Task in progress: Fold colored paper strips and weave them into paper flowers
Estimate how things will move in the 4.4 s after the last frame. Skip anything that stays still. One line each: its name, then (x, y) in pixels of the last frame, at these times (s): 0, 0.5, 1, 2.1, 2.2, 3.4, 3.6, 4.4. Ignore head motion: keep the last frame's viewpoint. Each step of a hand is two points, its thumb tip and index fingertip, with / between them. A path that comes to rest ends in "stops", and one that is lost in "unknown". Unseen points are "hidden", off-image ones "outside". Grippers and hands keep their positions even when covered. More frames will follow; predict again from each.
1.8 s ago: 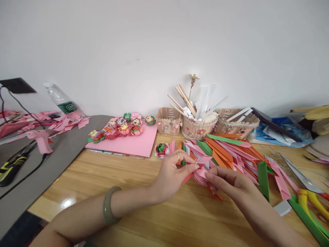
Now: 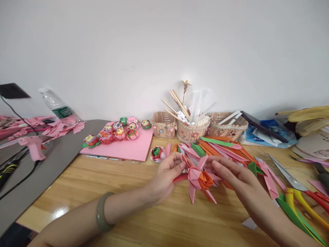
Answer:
pink and orange paper flower: (199, 178) (203, 185) (203, 186) (199, 192) (198, 198) (199, 194) (201, 197) (200, 191)
left hand: (191, 162)/(186, 163) (202, 181)/(200, 176) (201, 184)/(200, 178) (200, 185)/(195, 185) (200, 189)/(196, 188) (198, 181)/(199, 183) (198, 180)/(197, 180) (193, 174)/(194, 175)
right hand: (208, 163)/(200, 163) (208, 180)/(203, 170) (204, 183)/(205, 183) (201, 185)/(206, 192) (200, 188)/(204, 194) (206, 189)/(201, 187) (204, 183)/(202, 184) (204, 182)/(202, 185)

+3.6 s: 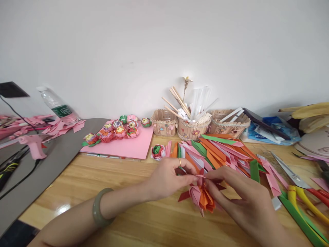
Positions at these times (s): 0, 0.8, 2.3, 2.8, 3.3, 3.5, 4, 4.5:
pink and orange paper flower: (202, 195) (201, 189) (195, 178) (194, 181) (194, 175) (196, 176) (204, 188) (202, 182)
left hand: (199, 178)/(198, 178) (195, 172)/(195, 173) (187, 170)/(191, 172) (182, 172)/(187, 173) (183, 155)/(182, 156) (190, 158)/(185, 160) (195, 171)/(194, 173) (200, 178)/(201, 173)
right hand: (206, 181)/(203, 182) (206, 180)/(204, 183) (202, 174)/(208, 187) (200, 176)/(207, 190) (206, 164)/(201, 169) (203, 169)/(193, 165) (204, 174)/(205, 178) (208, 181)/(203, 176)

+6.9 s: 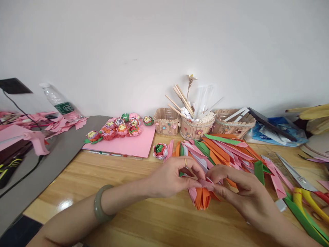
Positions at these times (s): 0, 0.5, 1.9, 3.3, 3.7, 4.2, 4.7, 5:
pink and orange paper flower: (202, 193) (205, 197) (204, 193) (196, 169) (194, 168) (195, 168) (197, 179) (199, 186)
left hand: (205, 185)/(203, 183) (208, 182)/(204, 181) (200, 178)/(198, 182) (188, 161)/(190, 165) (184, 159)/(187, 162) (185, 155)/(186, 158) (196, 158)/(191, 161) (201, 164)/(196, 163)
right hand: (208, 184)/(212, 189) (207, 182)/(209, 187) (208, 180)/(211, 186) (198, 179)/(209, 193) (195, 182)/(202, 191) (203, 181)/(208, 190) (229, 166)/(214, 159) (206, 176)/(203, 176)

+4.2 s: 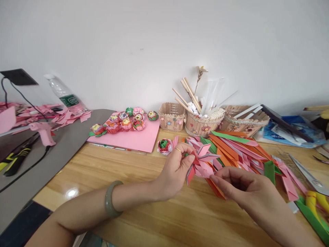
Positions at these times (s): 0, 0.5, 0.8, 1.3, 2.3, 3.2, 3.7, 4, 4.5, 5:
pink and orange paper flower: (203, 165) (205, 177) (207, 184) (213, 180) (212, 181) (211, 188) (213, 203) (216, 208) (212, 203) (211, 200)
left hand: (193, 152)/(193, 155) (206, 156)/(199, 158) (210, 162)/(204, 161) (212, 175)/(222, 171) (211, 175)/(210, 177) (212, 181)/(209, 184) (220, 186)/(209, 182) (220, 191)/(211, 181) (217, 185)/(212, 182) (209, 181)/(212, 184)
right hand: (211, 180)/(215, 189) (242, 166)/(225, 157) (216, 175)/(211, 175) (227, 181)/(219, 177) (235, 189)/(214, 179) (226, 185)/(219, 188) (217, 183)/(217, 188) (214, 183)/(214, 189) (214, 183)/(213, 191) (222, 187)/(214, 186)

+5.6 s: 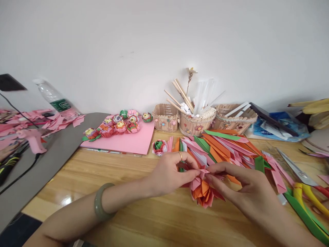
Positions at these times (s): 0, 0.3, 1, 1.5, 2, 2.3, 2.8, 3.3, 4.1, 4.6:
pink and orange paper flower: (203, 188) (205, 189) (204, 186) (203, 177) (197, 170) (195, 167) (195, 164) (196, 167) (205, 185) (205, 184)
left hand: (202, 172)/(198, 173) (203, 173)/(198, 174) (203, 169)/(207, 171) (198, 167)/(203, 169) (191, 159)/(192, 163) (190, 158)/(189, 162) (189, 153)/(186, 157) (190, 147)/(187, 151) (208, 177)/(200, 172) (208, 179)/(203, 174)
right hand: (206, 174)/(204, 177) (210, 178)/(205, 176) (216, 181)/(208, 180) (201, 174)/(205, 187) (199, 176)/(206, 189) (196, 176)/(205, 191) (197, 175)/(203, 187) (229, 158)/(224, 158) (210, 179)/(209, 175) (210, 180)/(211, 179)

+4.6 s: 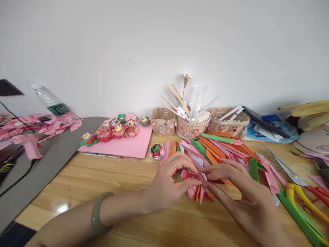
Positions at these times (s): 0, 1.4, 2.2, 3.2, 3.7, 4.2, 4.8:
pink and orange paper flower: (199, 187) (197, 196) (196, 190) (199, 230) (202, 196) (196, 182) (194, 181)
left hand: (202, 181)/(198, 176) (198, 179)/(196, 180) (196, 173)/(193, 178) (182, 160)/(183, 159) (197, 175)/(202, 173) (198, 176)/(203, 178) (188, 169)/(191, 172)
right hand: (205, 182)/(205, 181) (202, 181)/(202, 185) (200, 177)/(199, 182) (206, 172)/(207, 179) (211, 185)/(201, 186) (202, 178)/(203, 192) (201, 176)/(206, 187)

